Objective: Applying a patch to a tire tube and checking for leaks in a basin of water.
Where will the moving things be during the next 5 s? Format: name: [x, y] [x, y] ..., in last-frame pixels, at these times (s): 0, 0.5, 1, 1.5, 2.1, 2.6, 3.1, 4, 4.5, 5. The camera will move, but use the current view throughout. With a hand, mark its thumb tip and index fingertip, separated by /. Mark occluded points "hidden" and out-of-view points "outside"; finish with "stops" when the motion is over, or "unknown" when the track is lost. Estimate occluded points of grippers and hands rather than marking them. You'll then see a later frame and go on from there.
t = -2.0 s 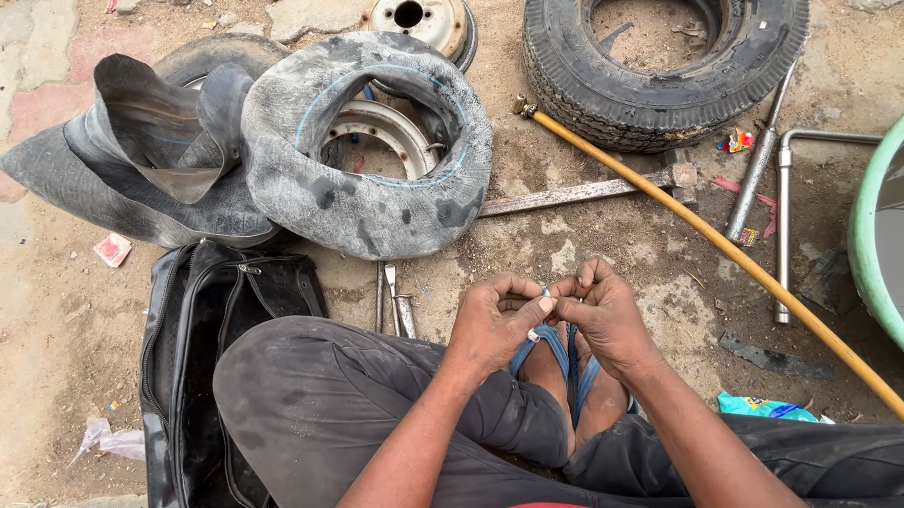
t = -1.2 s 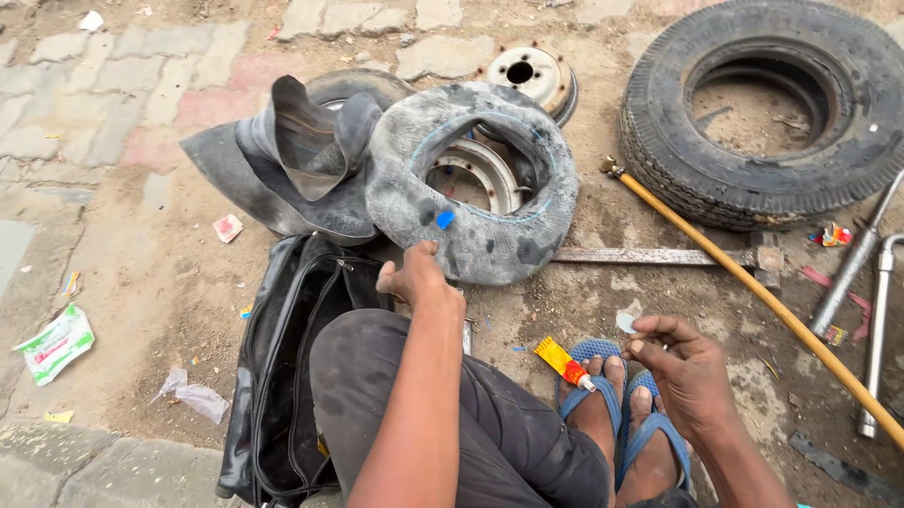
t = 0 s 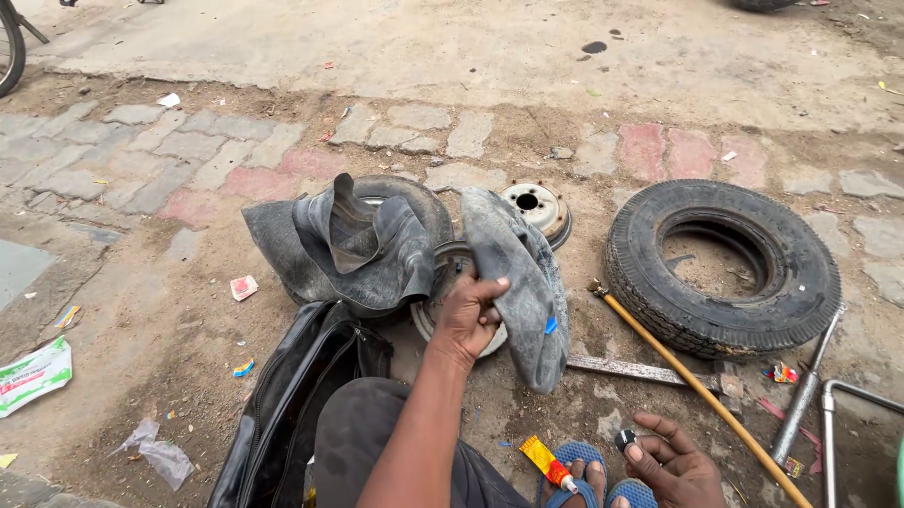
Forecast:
grey inner tube with blue line: [516, 282] [641, 346] [641, 359] [640, 362] [638, 364] [640, 365] [633, 374] [771, 230] [707, 266] [707, 266]
small round rubber patch: [624, 440] [709, 462] [685, 434] [663, 422] [668, 426] [662, 425] [644, 417] hidden hidden hidden
yellow and red glue tube: [545, 461] [545, 461] [545, 461] [545, 461] [545, 461] [545, 461] [545, 461] [545, 461] [418, 427] [283, 391]
left hand: [502, 283]/[500, 258] [654, 428]/[658, 382] [657, 442]/[660, 408] [657, 446]/[659, 417] [654, 447]/[655, 419] [654, 447]/[655, 420] [645, 452]/[652, 401] [687, 163]/[654, 205] [579, 460]/[576, 441] [299, 400]/[273, 387]
right hand: [633, 450]/[640, 424] [729, 477]/[733, 463] [704, 445]/[707, 437] [680, 436]/[683, 429] [689, 438]/[692, 431] [679, 436]/[688, 430] [642, 411]/[675, 389] [749, 443]/[754, 436] [712, 443]/[717, 434] [677, 461]/[680, 449]

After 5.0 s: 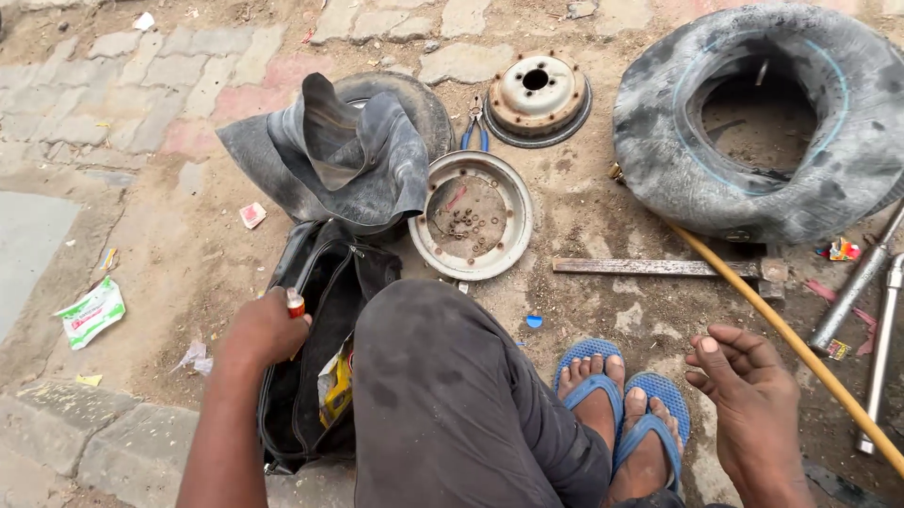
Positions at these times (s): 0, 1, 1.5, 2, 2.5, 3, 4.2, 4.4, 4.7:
grey inner tube with blue line: [763, 120] [763, 120] [763, 120] [763, 120] [782, 115] [760, 92] [741, 93] [732, 98] [735, 97]
tire lever with teal handle: hidden hidden hidden [669, 106] [860, 346] [835, 337] [847, 233] [847, 239] outside
left hand: [311, 311]/[285, 300] [453, 337]/[446, 332] [415, 356]/[415, 345] [579, 82]/[574, 80] [783, 249]/[815, 161] [804, 139]/[801, 56] [797, 230]/[811, 165] [793, 233]/[794, 168] [798, 236]/[799, 171]
right hand: [710, 347]/[716, 333] [713, 357]/[713, 355] [641, 304]/[640, 299] [702, 222]/[793, 154] [871, 336]/[833, 335] [843, 321]/[881, 297] [835, 267]/[840, 214] [851, 252]/[843, 218] outside

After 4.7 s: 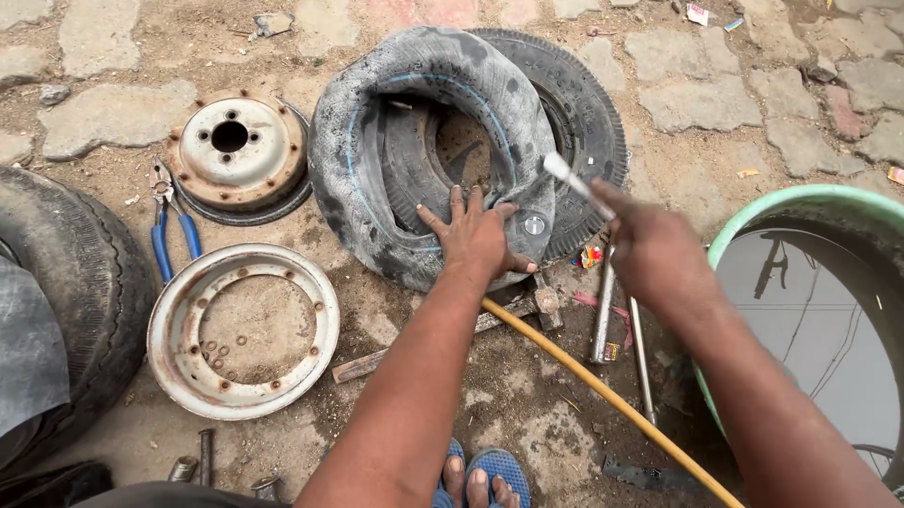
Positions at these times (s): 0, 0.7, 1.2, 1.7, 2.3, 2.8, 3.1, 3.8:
tire lever with teal handle: [614, 219] [575, 227] [706, 162] [548, 254] [558, 249] [538, 269] [532, 288] [524, 292]
right hand: [626, 224]/[600, 187] [628, 232]/[614, 186] [699, 224]/[728, 178] [577, 284]/[561, 247] [590, 294]/[567, 255] [582, 298]/[560, 258] [567, 304]/[554, 264] [570, 293]/[557, 251]

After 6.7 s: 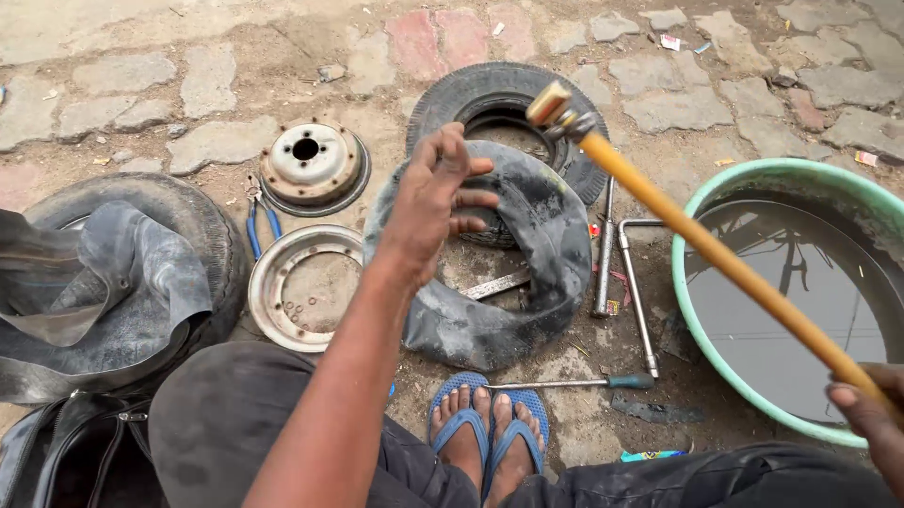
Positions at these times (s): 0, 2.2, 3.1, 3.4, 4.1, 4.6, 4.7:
grey inner tube with blue line: [480, 254] [480, 254] [434, 277] [427, 256] [487, 248] [428, 267] [401, 252]
yellow air hose with brass chuck: [734, 268] outside stops
small metal valve piece: hidden hidden hidden hidden [406, 308] [511, 288] hidden
left hand: [453, 138]/[461, 133] [458, 234]/[446, 208] [532, 324]/[508, 296] [538, 358]/[524, 334] [537, 350]/[519, 308] [528, 357]/[512, 335] [528, 358]/[513, 338]
right hand: [829, 388]/[845, 375] [560, 483]/[563, 457] [469, 351]/[462, 303] [401, 329]/[389, 288] [438, 317]/[429, 277] [481, 292]/[489, 259] [477, 299]/[482, 264]

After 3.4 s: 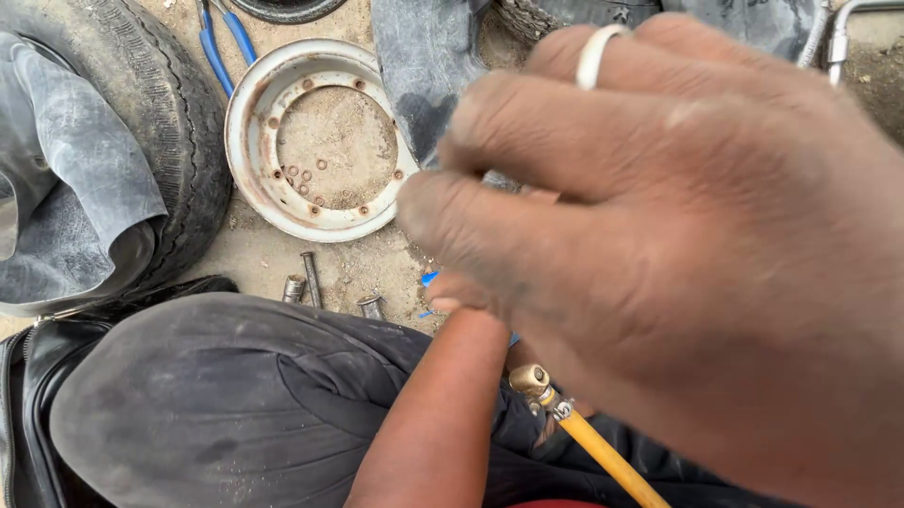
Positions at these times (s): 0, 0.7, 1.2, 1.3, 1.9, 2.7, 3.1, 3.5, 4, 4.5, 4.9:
grey inner tube with blue line: [452, 71] [550, 53] [455, 90] [412, 67] [507, 93] [495, 106] [492, 106] [491, 99] [496, 83] [488, 65] [488, 57]
small metal valve piece: hidden [456, 236] [655, 162] hidden hidden hidden hidden hidden hidden outside [878, 156]
left hand: [609, 218]/[590, 184] [618, 215]/[594, 151] [601, 222]/[576, 188] [600, 223]/[577, 191] [579, 189]/[565, 171] [560, 196]/[550, 193] [557, 197]/[545, 191] [560, 190]/[546, 181] [565, 186]/[548, 175] [565, 183]/[549, 178] [567, 178]/[550, 174]
right hand: [453, 295]/[419, 210] [523, 250]/[503, 165] [589, 169]/[611, 96] [585, 187]/[599, 113] outside outside outside outside [898, 190]/outside outside [897, 155]/[887, 136]

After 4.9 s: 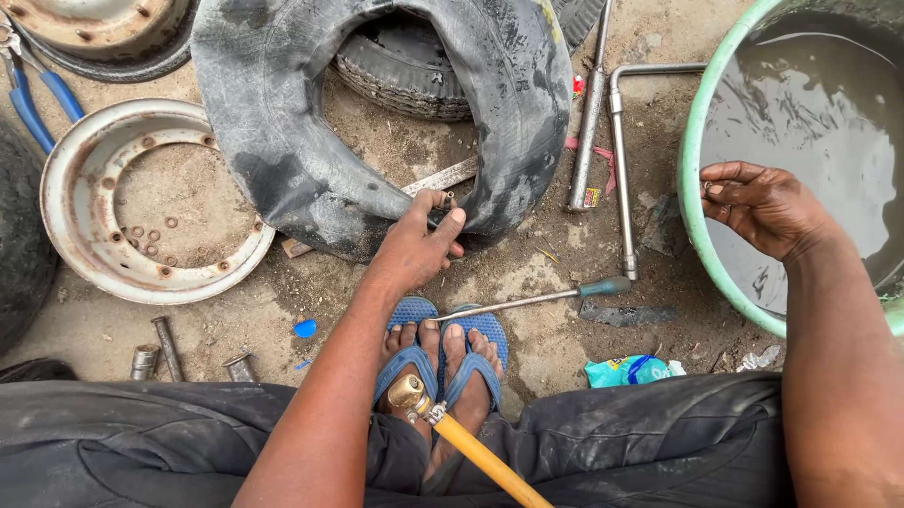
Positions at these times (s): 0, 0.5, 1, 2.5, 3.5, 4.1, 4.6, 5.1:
grey inner tube with blue line: [384, 106] [388, 110] [388, 108] [385, 99] [422, 109] [464, 119] [352, 87] [374, 81]
small metal valve piece: [706, 188] hidden hidden [439, 209] hidden hidden hidden hidden
left hand: [462, 213]/[450, 209] [459, 219]/[450, 210] [453, 218]/[449, 212] [445, 215]/[450, 210] [432, 185]/[438, 208] [408, 166]/[413, 181] [417, 187]/[426, 200] [436, 186]/[446, 209]
right hand: [718, 187]/[710, 172] [710, 212]/[720, 182] [738, 224]/[748, 205] [446, 207]/[438, 192] outside outside [897, 323]/outside [767, 207]/[783, 204]

